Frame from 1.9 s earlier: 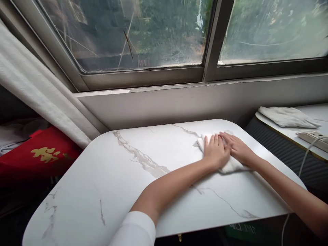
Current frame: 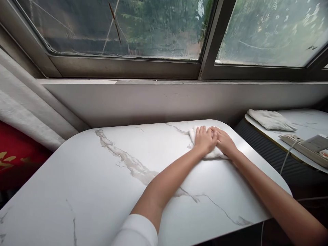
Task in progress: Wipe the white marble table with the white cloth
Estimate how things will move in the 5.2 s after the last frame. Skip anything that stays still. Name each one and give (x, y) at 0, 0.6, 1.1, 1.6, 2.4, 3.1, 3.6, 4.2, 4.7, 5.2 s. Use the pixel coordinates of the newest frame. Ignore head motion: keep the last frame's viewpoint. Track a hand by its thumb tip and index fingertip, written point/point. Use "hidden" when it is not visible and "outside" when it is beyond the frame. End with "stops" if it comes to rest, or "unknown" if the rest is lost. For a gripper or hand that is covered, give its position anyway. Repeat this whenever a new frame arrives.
folded white cloth: (210, 143) (196, 136) (203, 203) (170, 155) (160, 158) (131, 173) (139, 133) (85, 226) (91, 166) (95, 139)
left hand: (216, 132)/(210, 129) (199, 125)/(194, 122) (203, 185)/(203, 167) (169, 143)/(169, 135) (159, 147)/(161, 138) (132, 159)/(135, 147) (136, 126)/(141, 122) (87, 203)/(101, 178) (89, 154)/(98, 145) (94, 130)/(102, 126)
right hand: (212, 135)/(208, 129) (198, 128)/(196, 123) (205, 196)/(205, 173) (172, 148)/(169, 137) (164, 154)/(162, 141) (132, 169)/(133, 148) (139, 129)/(140, 121) (79, 224)/(89, 185) (84, 162)/(95, 145) (92, 136)/(100, 126)

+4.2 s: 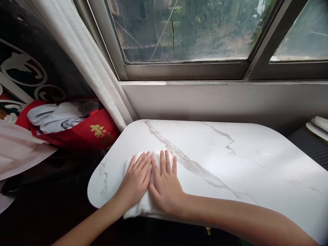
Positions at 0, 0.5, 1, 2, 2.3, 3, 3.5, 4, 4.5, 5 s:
folded white cloth: (150, 183) (145, 146) (145, 127) (131, 160) (153, 131) (173, 166) (190, 167) (200, 128) (219, 168) (228, 183)
left hand: (149, 170)/(155, 155) (144, 137)/(148, 131) (145, 120)/(149, 118) (131, 149)/(135, 141) (152, 125)/(154, 121) (173, 154)/(175, 143) (191, 156)/(190, 144) (203, 121)/(200, 119) (230, 162)/(220, 147) (230, 171)/(224, 154)
right hand: (148, 180)/(151, 157) (143, 141)/(148, 131) (145, 125)/(149, 118) (129, 158)/(133, 142) (150, 130)/(153, 121) (175, 164)/(174, 147) (193, 160)/(191, 146) (203, 124)/(201, 119) (222, 164)/(217, 148) (229, 172)/(225, 155)

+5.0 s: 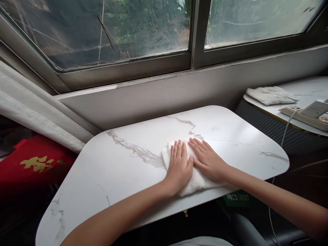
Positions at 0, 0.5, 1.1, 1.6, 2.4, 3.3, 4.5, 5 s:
folded white cloth: (192, 166) (183, 123) (232, 163) (259, 156) (214, 114) (233, 156) (200, 139) (192, 177)
left hand: (191, 156)/(186, 142) (182, 117)/(181, 112) (235, 157)/(225, 140) (265, 149)/(250, 133) (214, 110)/(210, 105) (236, 150)/(229, 137) (200, 132)/(197, 125) (192, 166)/(192, 152)
right hand: (190, 157)/(187, 142) (185, 117)/(183, 112) (234, 158)/(226, 140) (260, 148)/(249, 135) (215, 110)/(210, 105) (235, 148)/(227, 135) (202, 132)/(198, 124) (194, 168)/(188, 150)

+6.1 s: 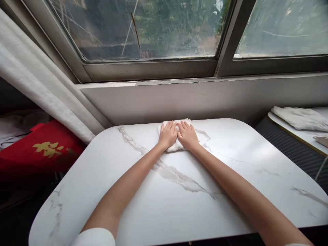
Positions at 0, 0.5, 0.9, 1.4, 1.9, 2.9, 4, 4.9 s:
folded white cloth: (177, 137) (163, 225) (151, 162) (150, 131) (136, 157) (105, 151) (106, 207) (146, 132)
left hand: (175, 129)/(177, 124) (164, 205)/(169, 180) (151, 152)/(153, 141) (150, 123)/(153, 119) (135, 147)/(140, 139) (104, 141)/(110, 136) (105, 193)/(113, 172) (143, 125)/(147, 121)
right hand: (179, 131)/(178, 124) (167, 215)/(166, 181) (153, 156)/(153, 142) (152, 126)/(153, 120) (135, 154)/(139, 140) (105, 145)/(108, 135) (104, 208)/(108, 180) (146, 125)/(145, 122)

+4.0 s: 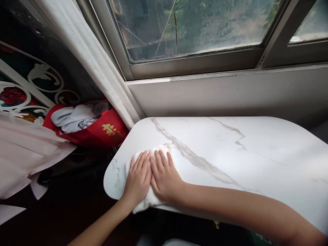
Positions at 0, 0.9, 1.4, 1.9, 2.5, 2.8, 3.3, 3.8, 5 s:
folded white cloth: (150, 176) (175, 124) (178, 132) (199, 194) (202, 135) (210, 124) (219, 141) (257, 213) (250, 151)
left hand: (149, 166)/(152, 152) (174, 117)/(176, 114) (177, 125)/(178, 121) (200, 185)/(202, 164) (202, 128)/(204, 122) (209, 118)/(213, 115) (221, 134)/(223, 128) (257, 195)/(256, 176) (249, 137)/(243, 128)
right hand: (150, 176)/(150, 157) (177, 117)/(175, 115) (180, 127)/(178, 121) (200, 191)/(193, 168) (205, 131)/(203, 123) (214, 121)/(211, 115) (224, 139)/(223, 129) (255, 210)/(257, 182) (251, 141)/(243, 131)

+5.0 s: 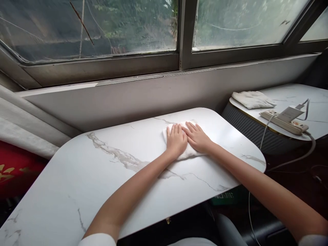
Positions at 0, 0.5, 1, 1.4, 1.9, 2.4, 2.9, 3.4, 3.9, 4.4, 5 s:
folded white cloth: (186, 141) (221, 170) (197, 127) (208, 123) (235, 157) (223, 168) (183, 125) (179, 130) (173, 198) (152, 163) (144, 128)
left hand: (182, 130)/(179, 123) (224, 161)/(216, 146) (195, 119)/(192, 114) (207, 117)/(202, 111) (239, 149)/(231, 137) (225, 160)/(221, 147) (182, 118)/(183, 113) (178, 123)/(176, 118) (174, 188)/(176, 166) (150, 152)/(152, 141) (139, 121)/(142, 117)
right hand: (184, 133)/(179, 125) (223, 165)/(215, 149) (196, 121)/(192, 116) (209, 117)/(204, 113) (239, 152)/(232, 139) (226, 162)/(220, 148) (186, 119)/(183, 113) (181, 124)/(177, 118) (176, 192)/(171, 169) (153, 157)/(150, 142) (144, 123)/(146, 115)

